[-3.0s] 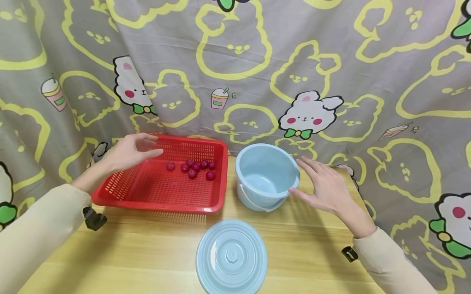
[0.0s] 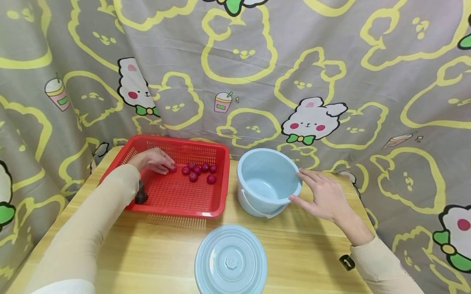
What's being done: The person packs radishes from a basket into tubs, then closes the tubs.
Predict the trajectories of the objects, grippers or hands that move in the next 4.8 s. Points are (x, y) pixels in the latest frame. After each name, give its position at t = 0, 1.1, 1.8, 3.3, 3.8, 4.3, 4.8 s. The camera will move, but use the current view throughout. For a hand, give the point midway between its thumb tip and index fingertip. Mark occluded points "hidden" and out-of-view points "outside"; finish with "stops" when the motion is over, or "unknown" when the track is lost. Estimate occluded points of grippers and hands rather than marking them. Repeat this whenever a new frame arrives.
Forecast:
small red radish: (173, 168) (184, 153) (208, 152) (262, 166) (265, 170) (274, 193) hidden
left hand: (172, 166) (183, 151) (207, 151) (264, 166) stops

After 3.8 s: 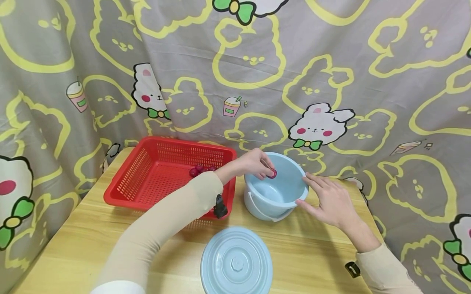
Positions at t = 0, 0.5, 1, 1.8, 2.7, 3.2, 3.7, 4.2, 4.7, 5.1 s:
small red radish: (272, 173) (281, 197) hidden hidden hidden hidden hidden hidden hidden hidden
left hand: (274, 173) (275, 175) (273, 171) (243, 151) (205, 141) (192, 147) (189, 156) (191, 163) (192, 168) (193, 170)

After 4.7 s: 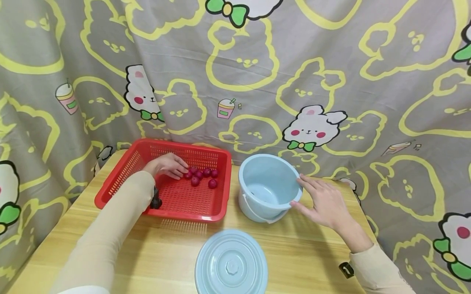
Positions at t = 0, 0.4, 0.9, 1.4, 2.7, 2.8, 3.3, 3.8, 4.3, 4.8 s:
small red radish: (188, 175) (188, 175) (188, 175) (186, 171) (193, 154) (195, 154) (208, 155) (222, 156) (236, 159) (253, 169)
left hand: (186, 171) (188, 173) (189, 174) (186, 169) (193, 152) (195, 151) (208, 154) (222, 155) (236, 158) (256, 167)

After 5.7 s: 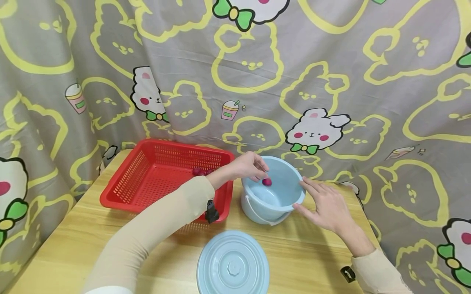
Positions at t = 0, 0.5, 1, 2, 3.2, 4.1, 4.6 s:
small red radish: (267, 181) (261, 189) stops
left hand: (268, 176) (267, 175) (266, 173) (221, 148) (194, 157) (195, 166) (198, 169)

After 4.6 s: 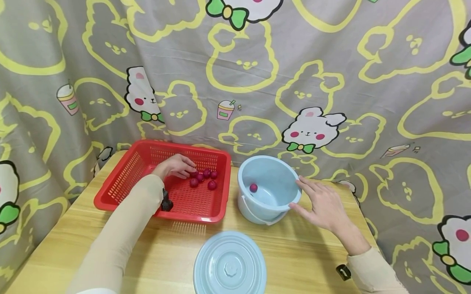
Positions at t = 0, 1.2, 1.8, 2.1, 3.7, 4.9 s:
small red radish: (194, 173) (195, 173) (196, 163) (196, 160) (237, 161) (263, 172)
left hand: (195, 169) (195, 172) (196, 163) (196, 160) (237, 163) (264, 174)

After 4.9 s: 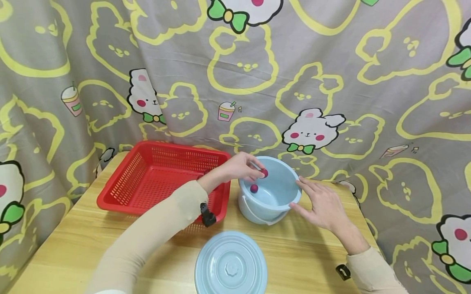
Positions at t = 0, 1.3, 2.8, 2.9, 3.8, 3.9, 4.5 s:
left hand: (264, 174) (258, 172) (214, 155) (208, 155) (193, 166) (193, 167) (194, 173)

